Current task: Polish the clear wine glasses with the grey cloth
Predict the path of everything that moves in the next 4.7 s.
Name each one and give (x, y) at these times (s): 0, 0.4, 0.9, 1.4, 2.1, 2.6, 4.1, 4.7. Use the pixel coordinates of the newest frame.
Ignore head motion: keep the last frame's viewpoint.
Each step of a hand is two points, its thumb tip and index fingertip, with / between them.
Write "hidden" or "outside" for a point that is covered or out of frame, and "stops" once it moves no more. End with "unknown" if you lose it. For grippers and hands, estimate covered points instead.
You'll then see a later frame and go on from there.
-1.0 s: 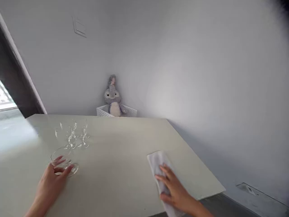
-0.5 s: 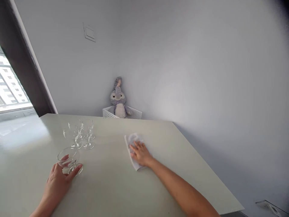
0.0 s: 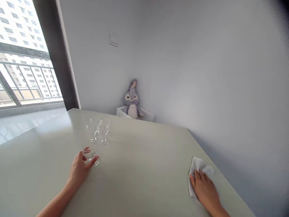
grey cloth: (200, 175) (139, 173) (143, 163) (146, 153) (147, 158) (149, 167) (151, 169) (153, 172)
clear wine glass: (91, 154) (91, 153) (108, 146) (138, 145) (144, 150) (139, 162) (146, 160) (145, 165)
left hand: (96, 156)/(90, 152) (97, 155)/(92, 153) (110, 152)/(109, 151) (138, 150)/(135, 146) (138, 150)/(144, 145) (140, 154)/(140, 166) (145, 164)/(145, 159) (144, 165)/(140, 169)
right hand: (191, 176)/(195, 171) (133, 181)/(131, 163) unknown

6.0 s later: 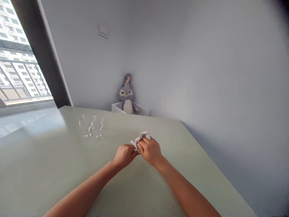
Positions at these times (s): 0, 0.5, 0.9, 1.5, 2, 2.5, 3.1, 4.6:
grey cloth: (141, 140) (142, 141) (137, 156) (138, 151) (141, 160) (145, 148) (133, 165) (134, 162)
clear wine glass: (137, 146) (139, 140) (141, 140) (132, 143) (134, 143) (130, 137) (122, 133) (175, 129)
left hand: (138, 151)/(133, 157) (136, 145)/(135, 138) (137, 148)/(137, 138) (134, 141)/(131, 135) (136, 150)/(136, 136) (131, 140)/(128, 130) (127, 135)/(118, 128) (121, 135)/(119, 133)
right hand: (140, 144)/(137, 146) (144, 136)/(139, 139) (137, 144)/(136, 143) (138, 147)/(137, 147) (140, 148)/(142, 157) (145, 140)/(138, 143) (129, 159)/(132, 154) (172, 133)/(174, 133)

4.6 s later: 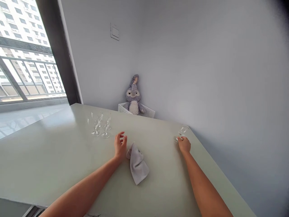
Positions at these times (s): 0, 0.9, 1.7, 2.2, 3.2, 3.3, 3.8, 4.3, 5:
grey cloth: (138, 164) (136, 162) (148, 158) (152, 151) (147, 172) (149, 177) (149, 180) (149, 185) (158, 149)
clear wine glass: (105, 128) (105, 127) (116, 129) (129, 135) (137, 160) (136, 167) (137, 170) (141, 172) (138, 153)
left hand: (126, 136)/(124, 133) (112, 129)/(101, 126) (121, 132)/(115, 127) (131, 140)/(126, 129) (139, 160)/(140, 157) (139, 161)/(138, 170) (141, 166)/(137, 176) (141, 169)/(134, 173) (135, 155)/(133, 159)
right hand: (179, 138)/(180, 138) (132, 156)/(136, 158) (149, 148)/(148, 149) (155, 144)/(157, 144) (145, 169)/(142, 167) (147, 175)/(144, 175) (148, 184)/(145, 183) (147, 184)/(142, 178) (159, 153)/(153, 149)

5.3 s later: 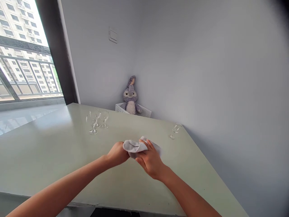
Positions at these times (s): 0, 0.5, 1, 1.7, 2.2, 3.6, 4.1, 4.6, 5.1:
grey cloth: (139, 147) (139, 147) (146, 148) (137, 145) (132, 141) (137, 156) (137, 156) (137, 156) (133, 157)
clear wine glass: (135, 149) (141, 136) (143, 135) (129, 136) (126, 135) (152, 134) (168, 130) stops
left hand: (132, 150)/(129, 154) (136, 140)/(136, 131) (138, 137)/(138, 129) (131, 134)/(129, 134) (128, 132)/(130, 134) (141, 148)/(137, 134) (135, 141)/(134, 135) (116, 129)/(112, 127) (101, 123)/(86, 123)
right hand: (139, 158)/(134, 152) (148, 135)/(138, 134) (145, 138)/(140, 142) (131, 152)/(132, 142) (137, 150)/(133, 142) (150, 140)/(149, 140) (165, 133)/(164, 133) (165, 138)/(167, 136) (135, 151)/(137, 149)

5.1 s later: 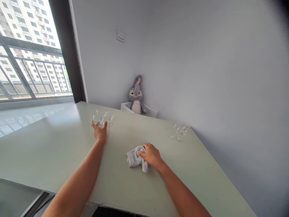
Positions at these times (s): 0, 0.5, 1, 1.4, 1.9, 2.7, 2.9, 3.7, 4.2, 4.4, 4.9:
grey cloth: (138, 158) (152, 148) (140, 147) (143, 151) (149, 164) (154, 169) (154, 165) (147, 152) (157, 138) (160, 134) (145, 144)
clear wine glass: (98, 122) (119, 124) (137, 136) (139, 144) (140, 159) (143, 163) (148, 154) (144, 144) (145, 139) (144, 135) (144, 142)
left hand: (106, 122)/(92, 121) (124, 128)/(115, 120) (137, 141)/(136, 130) (140, 144)/(144, 135) (145, 165)/(147, 162) (142, 163)/(142, 165) (142, 154)/(148, 147) (139, 144)/(142, 138) (140, 142)/(140, 146) (140, 138)/(140, 142) (139, 143)/(138, 146)
right hand: (140, 151)/(142, 150) (159, 137)/(154, 142) (148, 142)/(143, 140) (143, 145)/(141, 147) (147, 173)/(146, 173) (151, 177)/(152, 182) (157, 155)/(152, 161) (148, 145)/(145, 146) (158, 141)/(154, 145) (161, 138)/(156, 138) (144, 147)/(145, 136)

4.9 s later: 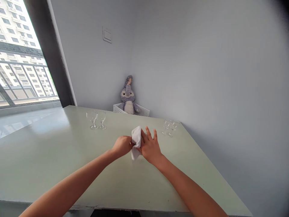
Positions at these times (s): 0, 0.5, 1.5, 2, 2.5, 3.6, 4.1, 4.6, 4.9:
grey cloth: (136, 142) (136, 144) (135, 146) (137, 152) hidden (142, 142) (140, 151) (139, 159) (140, 154)
clear wine glass: (136, 141) (140, 137) (135, 134) (133, 137) (133, 135) (138, 147) (128, 134) (133, 136) (166, 131)
left hand: (132, 142)/(131, 146) (136, 143)/(138, 137) (133, 134)/(132, 128) (138, 141)/(136, 136) (136, 140)/(138, 136) (143, 151)/(140, 140) (134, 137)/(127, 129) (139, 141)/(134, 130) (138, 148)/(139, 138)

